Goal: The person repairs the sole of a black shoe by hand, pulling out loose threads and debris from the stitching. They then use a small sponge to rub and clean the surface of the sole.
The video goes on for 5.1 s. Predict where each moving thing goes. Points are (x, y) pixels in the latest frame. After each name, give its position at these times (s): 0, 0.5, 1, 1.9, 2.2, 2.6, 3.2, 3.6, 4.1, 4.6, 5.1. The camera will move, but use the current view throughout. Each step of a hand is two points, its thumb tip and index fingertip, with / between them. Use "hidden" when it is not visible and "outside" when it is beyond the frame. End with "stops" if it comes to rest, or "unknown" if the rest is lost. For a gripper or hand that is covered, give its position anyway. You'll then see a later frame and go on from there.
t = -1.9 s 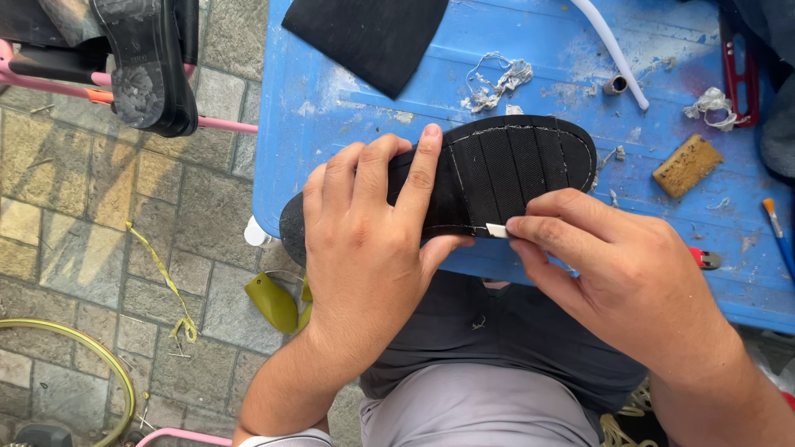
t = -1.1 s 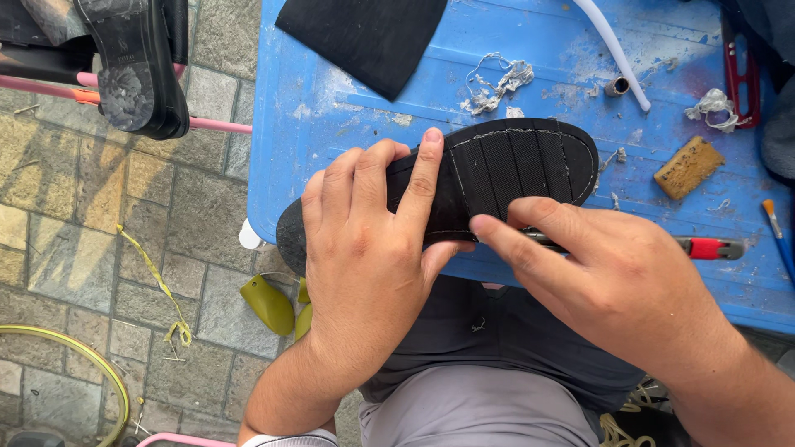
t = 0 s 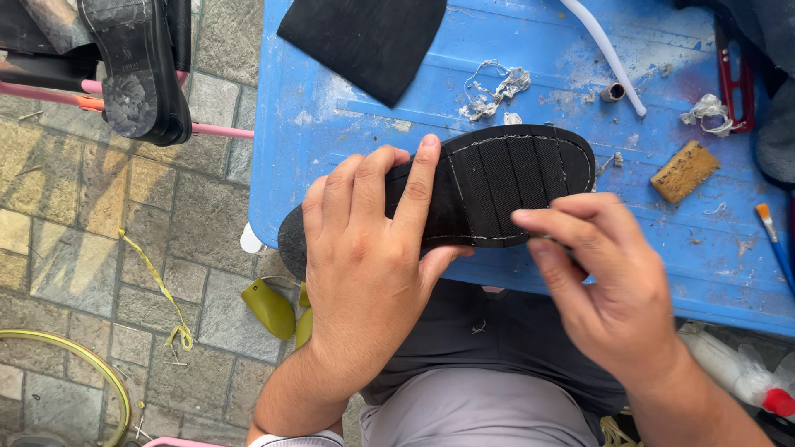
black shoe with white-stitched sole: (445, 200) (440, 211) (438, 194) (439, 196) (433, 225) (436, 225) (439, 228) (439, 227) (442, 228) (440, 226) (460, 196)
gray and red utility knife: (574, 258) (550, 229) (605, 164) (605, 140) (604, 137) (594, 127) (566, 136) (582, 144) (604, 188) (628, 236) (627, 197)
left hand: (461, 255)/(430, 143) (435, 248)/(451, 149) (441, 242)/(452, 120) (443, 241)/(457, 121) (408, 270)/(474, 183) (406, 273)/(482, 179) (406, 276)/(481, 182) (409, 276)/(486, 182) (410, 276)/(487, 183) (407, 271)/(490, 180) (458, 238)/(476, 127)
right hand: (535, 240)/(526, 214) (556, 239)/(557, 212) (494, 168)/(501, 148) (501, 187)/(486, 164) (507, 206)/(496, 190) (503, 203)/(501, 188) (500, 218)/(488, 206) (489, 220)/(497, 208) (519, 214)/(518, 198) (568, 247)/(590, 204) (525, 190)/(538, 169)

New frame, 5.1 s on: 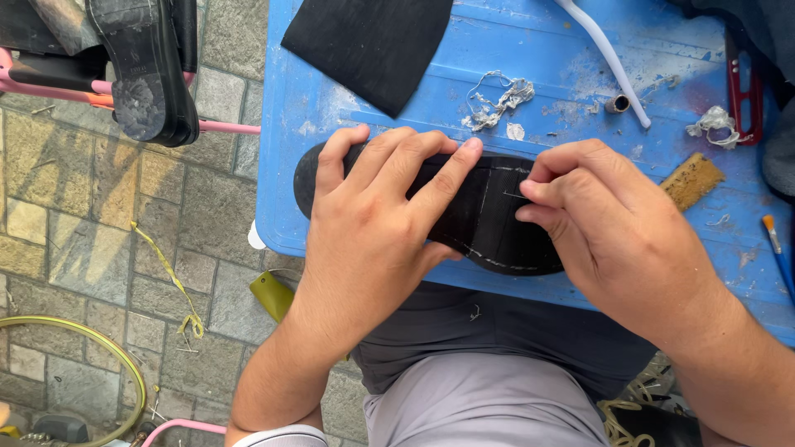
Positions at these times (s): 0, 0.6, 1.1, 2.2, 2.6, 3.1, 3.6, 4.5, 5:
black shoe with white-stitched sole: (457, 209) (458, 193) (460, 188) stops
gray and red utility knife: (622, 218) (621, 166) (629, 180) (628, 176) (633, 193) (638, 190) (641, 183) (639, 167) (627, 179)
left hand: (455, 248)/(474, 143) (468, 240)/(455, 128) (470, 236)/(459, 121) (468, 237)/(457, 124) (466, 237)/(458, 124) (468, 237)/(456, 121) (466, 239)/(453, 124) (469, 235)/(460, 123) (470, 234)/(458, 120)
right hand: (522, 205)/(534, 186) (502, 151)/(502, 141) (502, 176)/(505, 168) (500, 166)/(504, 154) (499, 196)/(494, 179) (497, 196)/(493, 183) (499, 201)/(494, 185) (501, 160)/(501, 143) (501, 167)/(504, 154)

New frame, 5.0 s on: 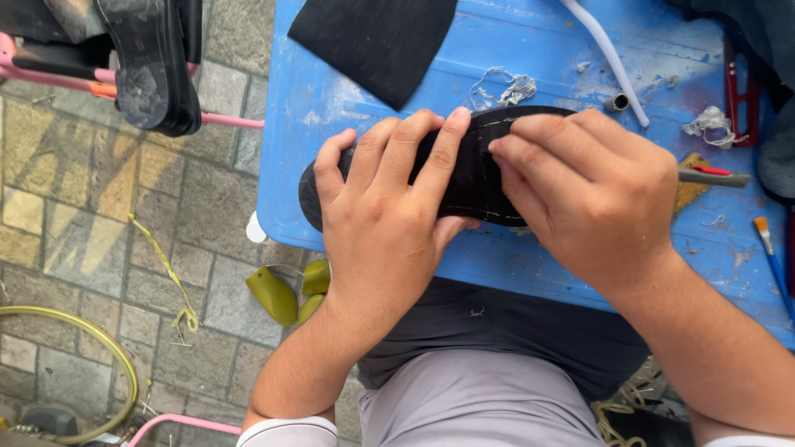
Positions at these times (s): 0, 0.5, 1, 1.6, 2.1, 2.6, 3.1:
gray and red utility knife: (621, 165) (640, 186) (617, 153) (621, 150) (619, 154) (624, 158) (619, 154)
left hand: (470, 224)/(460, 110) (479, 223)/(495, 135) (487, 223)/(456, 179) (486, 225)/(448, 204) (485, 227)/(444, 208) (487, 227)/(441, 217) (487, 226)/(446, 210)
right hand: (501, 156)/(503, 143) (542, 182)/(550, 170) (505, 164)/(503, 138) (510, 156)/(499, 132) (513, 160)/(494, 141) (513, 160)/(496, 135) (512, 159)/(488, 136)

